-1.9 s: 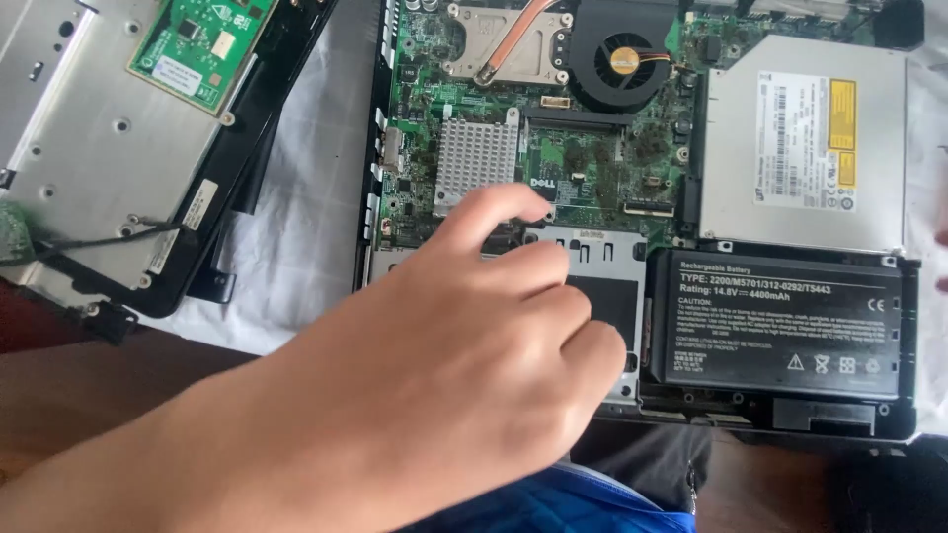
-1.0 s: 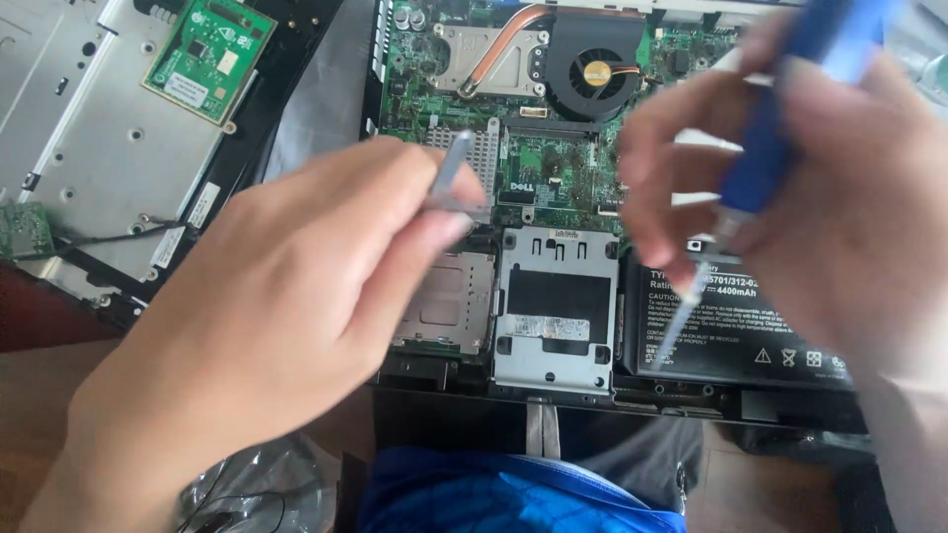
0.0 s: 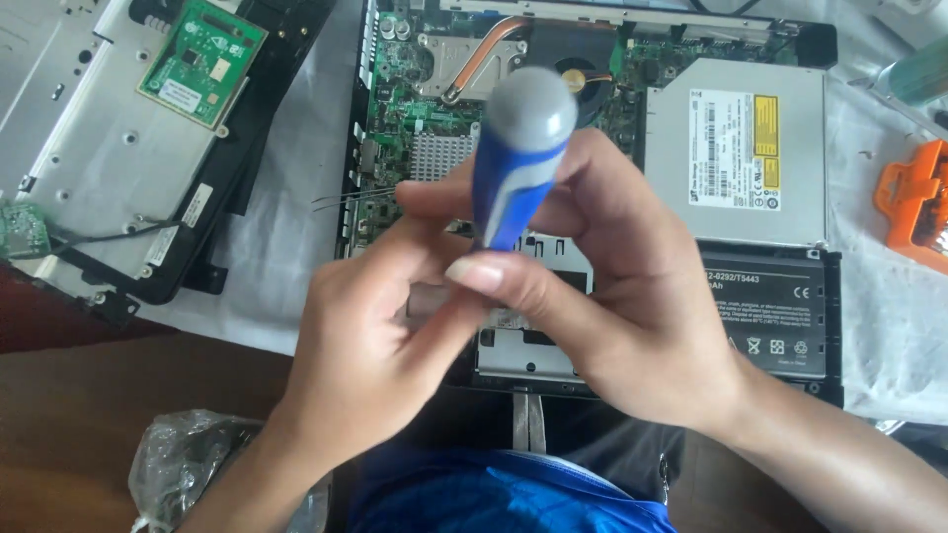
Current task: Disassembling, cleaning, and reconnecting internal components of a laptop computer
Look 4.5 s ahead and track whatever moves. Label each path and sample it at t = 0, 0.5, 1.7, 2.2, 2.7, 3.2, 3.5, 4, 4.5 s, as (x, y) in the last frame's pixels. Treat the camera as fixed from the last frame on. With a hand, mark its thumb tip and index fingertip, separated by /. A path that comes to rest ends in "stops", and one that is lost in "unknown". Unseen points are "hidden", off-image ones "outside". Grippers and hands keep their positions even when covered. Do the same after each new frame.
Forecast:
blue and grey screwdriver: (515, 178) (541, 198) (552, 300) (555, 300) (555, 299) (552, 304) (552, 303) (562, 308) (560, 308)
left hand: (494, 298)/(481, 261) (510, 313)/(508, 290) (503, 320)/(511, 292) (503, 325)/(514, 289) (506, 323)/(516, 292) (504, 322)/(512, 295) (505, 324)/(514, 297) (505, 328)/(516, 305) (509, 331)/(515, 306)
right hand: (474, 278)/(485, 205) (517, 296)/(517, 234) (545, 359)/(522, 294) (549, 360)/(524, 297) (549, 359)/(524, 304) (547, 368)/(520, 306) (546, 364)/(519, 308) (556, 364)/(527, 311) (556, 366)/(527, 312)

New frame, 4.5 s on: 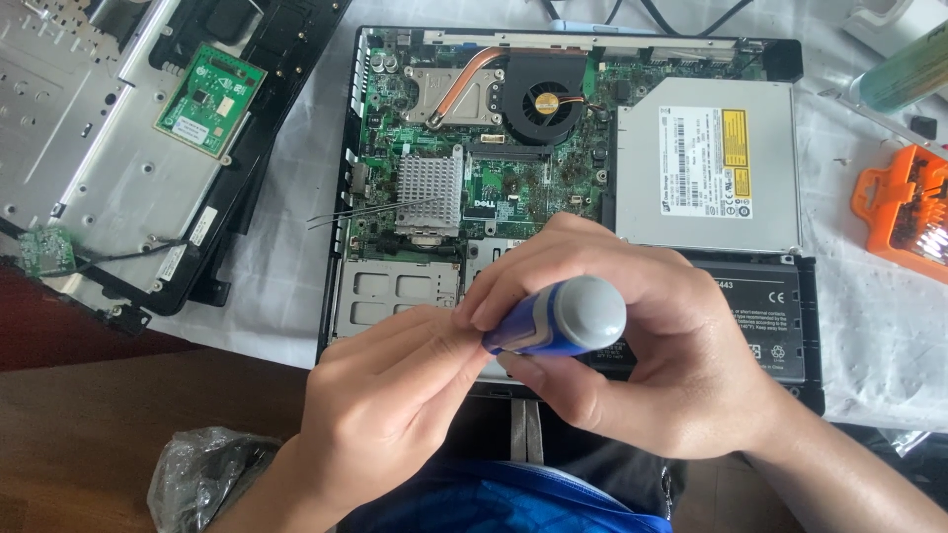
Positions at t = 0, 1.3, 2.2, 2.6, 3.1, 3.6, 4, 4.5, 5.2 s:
blue and grey screwdriver: (538, 323) (536, 324) (527, 331) (517, 300) (461, 279) (492, 283) hidden hidden (499, 318)
left hand: (493, 346)/(496, 323) (492, 345)/(497, 315) (487, 343)/(493, 327) (421, 335)/(420, 246) (468, 359)/(503, 280) (531, 324)/(562, 291) (565, 356)/(582, 311) (488, 339)/(541, 335) (543, 364)/(578, 317)
right hand: (534, 380)/(499, 329) (532, 383)/(498, 328) (517, 390)/(488, 328) (477, 377)/(522, 322) (489, 335)/(474, 276) (478, 339)/(471, 260) (468, 338)/(475, 255) (469, 379)/(445, 286) (513, 343)/(496, 283)

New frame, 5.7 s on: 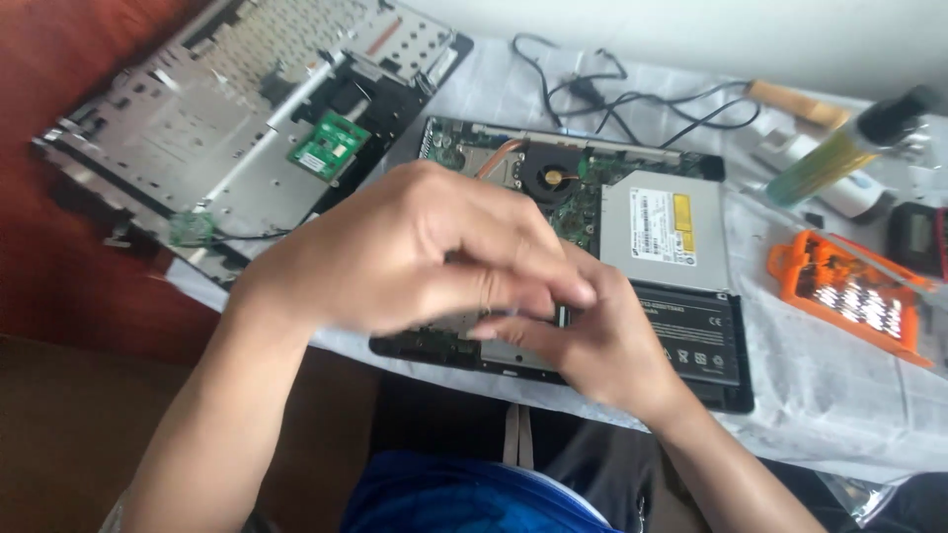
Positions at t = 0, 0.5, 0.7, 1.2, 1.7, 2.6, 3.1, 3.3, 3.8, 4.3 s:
blue and grey screwdriver: (627, 213) (725, 146) (673, 152) (670, 154) (669, 157) (673, 156) (676, 158) (675, 155) (680, 156) (712, 182)
curved metal tweezers: (414, 243) (414, 243) (414, 243) (414, 243) (426, 229) (446, 205) hidden hidden hidden (448, 198)
left hand: (534, 306)/(579, 293) (514, 285)/(531, 262) (533, 286)/(545, 271) (528, 285)/(534, 271) (431, 235)/(451, 218) (421, 215)/(433, 202) (460, 244)/(462, 208) (464, 245)/(462, 213) (467, 242)/(463, 202) (456, 207)/(468, 179)
right hand: (487, 333)/(491, 287) (692, 174)/(675, 131) (666, 140)/(640, 129) (668, 143)/(639, 133) (686, 127)/(631, 137) (688, 125)/(634, 137) (693, 123)/(638, 135) (693, 124)/(637, 136) (699, 126)/(646, 137) (715, 121)/(711, 171)

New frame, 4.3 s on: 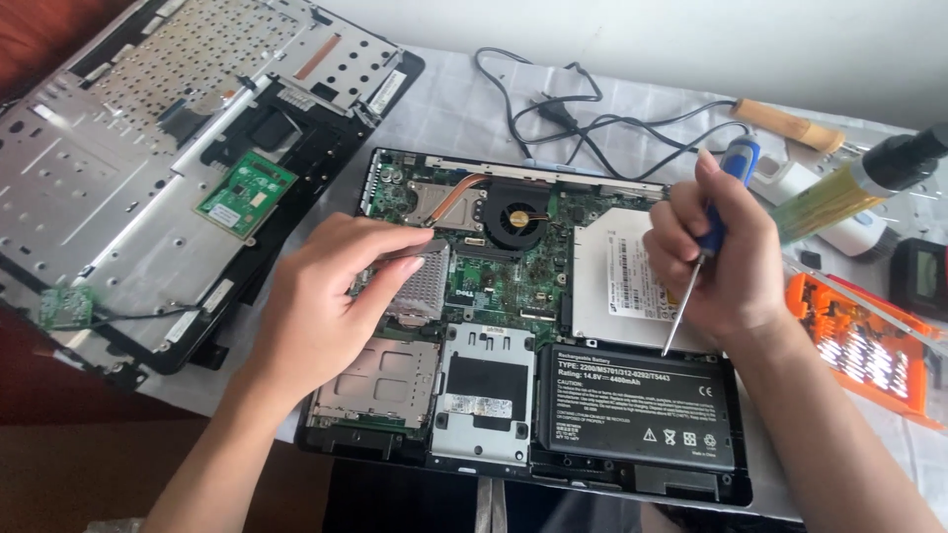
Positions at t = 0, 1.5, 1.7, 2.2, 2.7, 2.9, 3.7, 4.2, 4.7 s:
blue and grey screwdriver: (714, 230) (682, 272) (677, 278) (665, 292) (851, 227) (823, 226) (785, 229) (732, 233) (712, 236)
curved metal tweezers: (407, 252) (549, 260) (555, 263) (546, 275) (751, 125) (710, 145) (682, 183) (622, 197) (620, 199)
left hand: (415, 267)/(426, 236) (509, 262)/(515, 247) (507, 265)/(507, 261) (510, 267)/(507, 275) (435, 222)/(436, 277) (452, 230)/(443, 223) (492, 235)/(496, 210) (521, 217)/(552, 198) (539, 232)/(537, 175)
right hand: (717, 160)/(713, 216) (609, 264)/(608, 280) (604, 268)/(594, 263) (585, 284)/(594, 286) (791, 164)/(764, 188) (752, 177)/(748, 197) (717, 183)/(711, 204) (658, 198)/(656, 197) (652, 203)/(651, 189)

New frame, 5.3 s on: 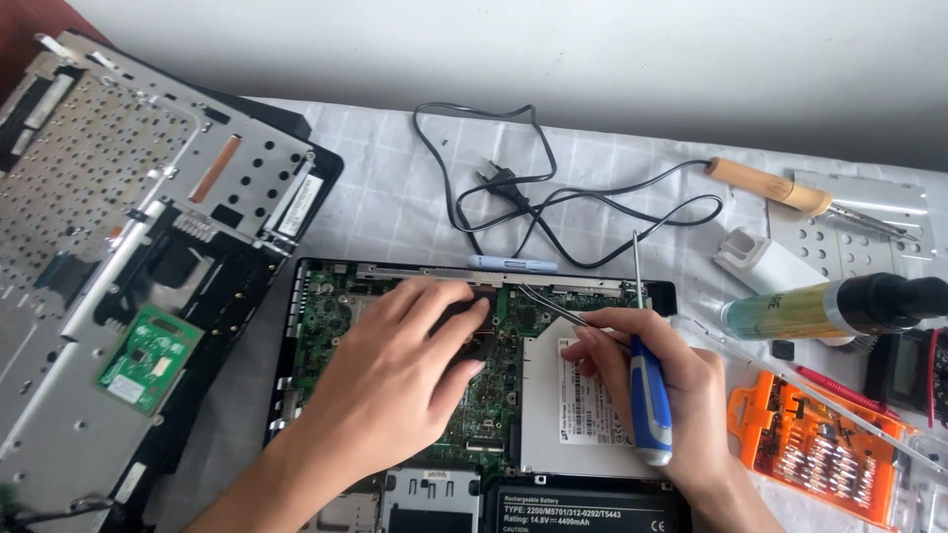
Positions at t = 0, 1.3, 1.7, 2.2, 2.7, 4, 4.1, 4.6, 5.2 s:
blue and grey screwdriver: (646, 382) (586, 394) (592, 388) (593, 386) (592, 391) (618, 377) (642, 384) (744, 395) (622, 465)
curved metal tweezers: (567, 315) (535, 322) (539, 318) (541, 314) (539, 324) (536, 322) (563, 324) (705, 317) (699, 339)
left hand: (475, 359)/(480, 308) (491, 372)/(492, 306) (491, 370)/(494, 304) (491, 367)/(492, 305) (491, 365)/(488, 300) (443, 348)/(469, 322) (450, 353)/(465, 339) (261, 392)/(245, 371) outside/(538, 476)
right hand: (585, 340)/(589, 321) (555, 367)/(549, 332) (564, 358)/(559, 325) (565, 351)/(562, 328) (565, 357)/(562, 329) (577, 358)/(570, 333) (594, 355)/(591, 323) (726, 357)/(725, 333) (641, 442)/(657, 398)

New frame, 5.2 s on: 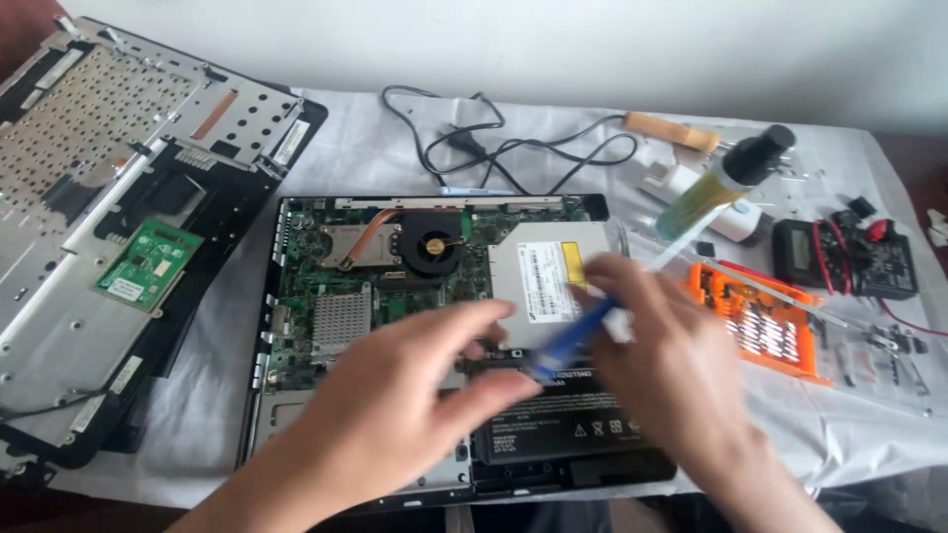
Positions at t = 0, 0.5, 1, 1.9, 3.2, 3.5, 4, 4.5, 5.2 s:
blue and grey screwdriver: (578, 333) (393, 216) (417, 188) (421, 178) (418, 176) (399, 179) stops
green spray bottle with black cap: (718, 185) (718, 185) (728, 232) (670, 254) (552, 373) (493, 361) (396, 276) (412, 196) (456, 256)
left hand: (519, 383)/(509, 313) (365, 247)/(369, 212) (379, 211)/(387, 180) (384, 197)/(395, 174) (390, 194)/(391, 169) (382, 181)/(383, 158) (253, 114)/(315, 103) (218, 103)/(286, 90) (227, 110)/(290, 93)
right hand: (591, 316)/(595, 262) (724, 148)/(804, 110) (833, 152)/(727, 194) (628, 227)/(668, 289) (504, 369)/(559, 403) (430, 360)/(514, 393) (362, 279)/(428, 317) (380, 201)/(441, 239) (395, 259)/(480, 303)

